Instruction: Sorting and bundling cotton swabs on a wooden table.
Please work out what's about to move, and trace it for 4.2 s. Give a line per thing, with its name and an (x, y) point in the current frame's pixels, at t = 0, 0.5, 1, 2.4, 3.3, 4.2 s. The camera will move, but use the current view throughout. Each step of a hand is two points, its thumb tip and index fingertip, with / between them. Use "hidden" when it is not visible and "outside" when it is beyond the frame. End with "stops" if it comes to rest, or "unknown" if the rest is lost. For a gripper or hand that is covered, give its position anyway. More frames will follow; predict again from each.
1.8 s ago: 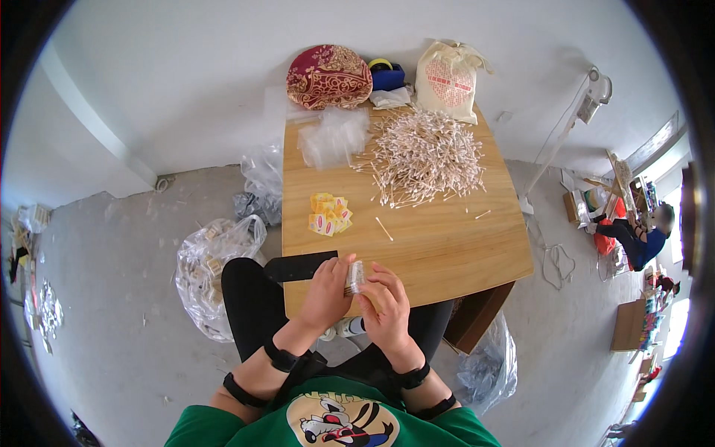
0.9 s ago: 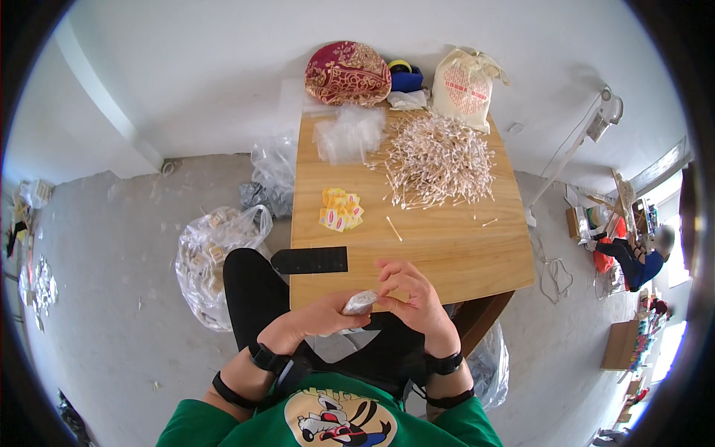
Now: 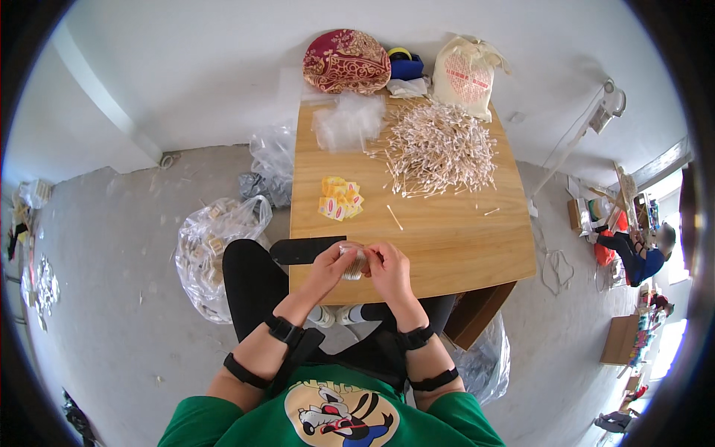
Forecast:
left hand: (354, 252)/(361, 248) (352, 255)/(358, 253) (349, 261)/(350, 254) (344, 262)/(341, 258) (350, 263)/(347, 258) (344, 253)/(349, 251)
right hand: (366, 250)/(367, 253) (359, 257)/(364, 258) (362, 260)/(366, 259) (367, 263)/(369, 259) (357, 264)/(361, 260) (357, 256)/(356, 253)

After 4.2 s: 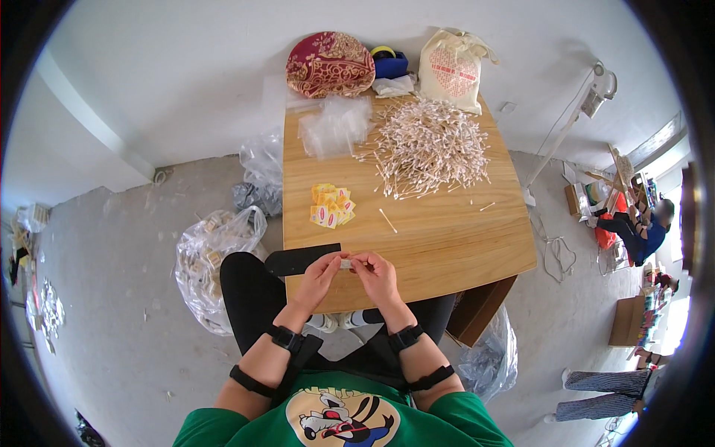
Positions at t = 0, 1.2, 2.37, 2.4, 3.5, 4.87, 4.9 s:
small clear packet of cotton swabs: (346, 264) (345, 271) (349, 282) (348, 282) (341, 276) (358, 277) (358, 279)
left hand: (339, 260)/(344, 257) (342, 268)/(346, 260) (340, 282)/(328, 280) (340, 282)/(328, 279) (346, 283)/(347, 270) (347, 281)/(334, 279) (348, 283)/(334, 280)
right hand: (353, 261)/(352, 258) (348, 268)/(350, 266) (359, 283)/(365, 280) (359, 282)/(366, 280) (353, 275)/(353, 273) (369, 279)/(371, 276) (369, 280)/(371, 277)

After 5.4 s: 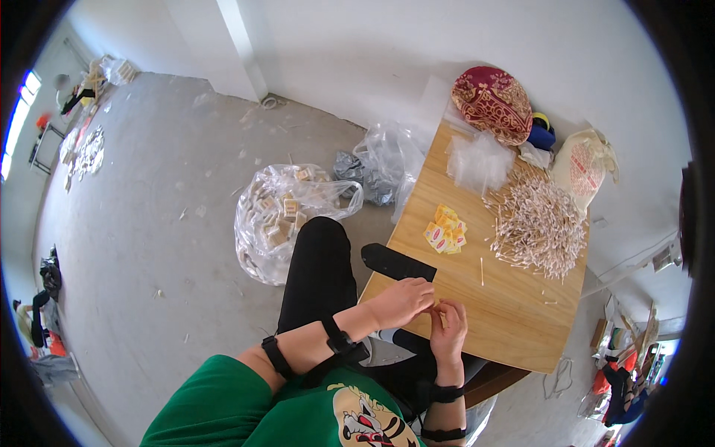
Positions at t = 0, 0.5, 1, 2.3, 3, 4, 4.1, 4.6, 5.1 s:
small clear packet of cotton swabs: (432, 307) (431, 317) (346, 224) hidden hidden hidden hidden hidden hidden
small empty clear plastic bag: hidden hidden hidden hidden (460, 165) (392, 351) (401, 360) (414, 380) (409, 378)
left hand: (426, 311)/(425, 305) (424, 316)/(421, 309) (332, 233)/(331, 229) (418, 191)/(421, 185) (450, 199)/(452, 175) (410, 333)/(417, 327) (409, 344)/(409, 341) (410, 354)/(403, 356) (410, 352)/(408, 355)
right hand: (433, 312)/(438, 308) (436, 319)/(441, 318) (455, 312)/(457, 313) (445, 282)/(447, 287) (442, 280)/(444, 284) (405, 335)/(405, 345) (404, 348)/(403, 357) (426, 353)/(415, 352) (442, 366)/(425, 363)

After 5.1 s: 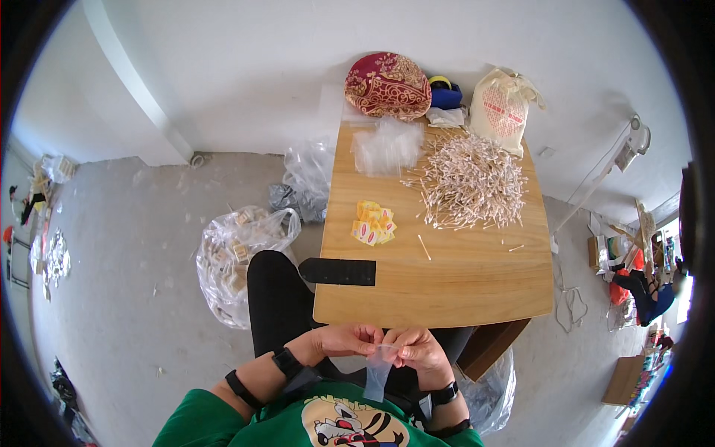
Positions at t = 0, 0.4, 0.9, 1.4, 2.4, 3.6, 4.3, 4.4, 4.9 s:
small empty clear plastic bag: (379, 371) (339, 324) (305, 279) (282, 265) (306, 269) (313, 269) stops
single cotton swab: (425, 247) (425, 247) (425, 247) (425, 247) (425, 247) (392, 283) hidden hidden hidden
left hand: (375, 346)/(378, 350) (366, 364)/(381, 330) (305, 288)/(301, 268) (305, 269)/(311, 258) (337, 287)/(341, 252) (381, 284)/(384, 266) (383, 283)/(384, 263) stops
right hand: (405, 351)/(389, 353) (373, 359)/(354, 348) (400, 293)/(394, 283) (406, 287)/(402, 280) (399, 288)/(397, 281) (459, 244)/(462, 233) (412, 269)/(413, 263) (418, 269)/(421, 262) (414, 271)/(411, 266)

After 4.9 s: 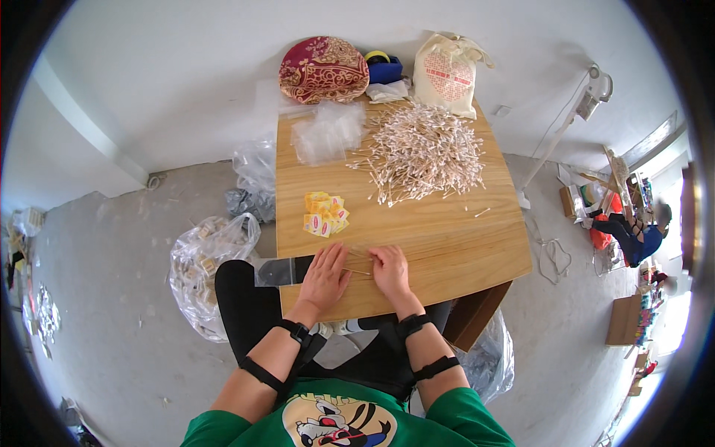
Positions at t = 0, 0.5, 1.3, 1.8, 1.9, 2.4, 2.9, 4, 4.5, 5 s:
right hand: (377, 255)/(373, 250) (389, 218)/(391, 202) (384, 258)/(384, 254) (383, 265)/(387, 265) (381, 268)/(385, 266) (368, 268)/(371, 265) (386, 257)/(390, 253) (381, 237)/(370, 225) (368, 243)/(367, 240) (372, 260)/(374, 259)

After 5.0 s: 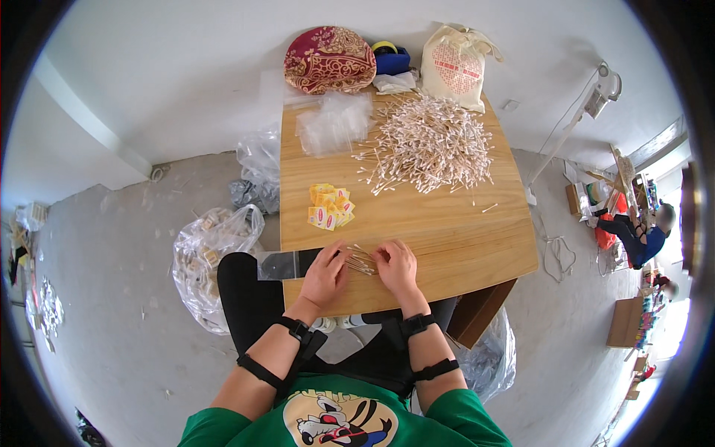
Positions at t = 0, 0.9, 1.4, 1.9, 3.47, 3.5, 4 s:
right hand: (378, 254)/(380, 253) (384, 250)/(385, 251) (375, 209)/(378, 196) (395, 242)/(395, 240) (381, 251)/(379, 246) (383, 243)/(382, 237) (391, 226)/(392, 226)

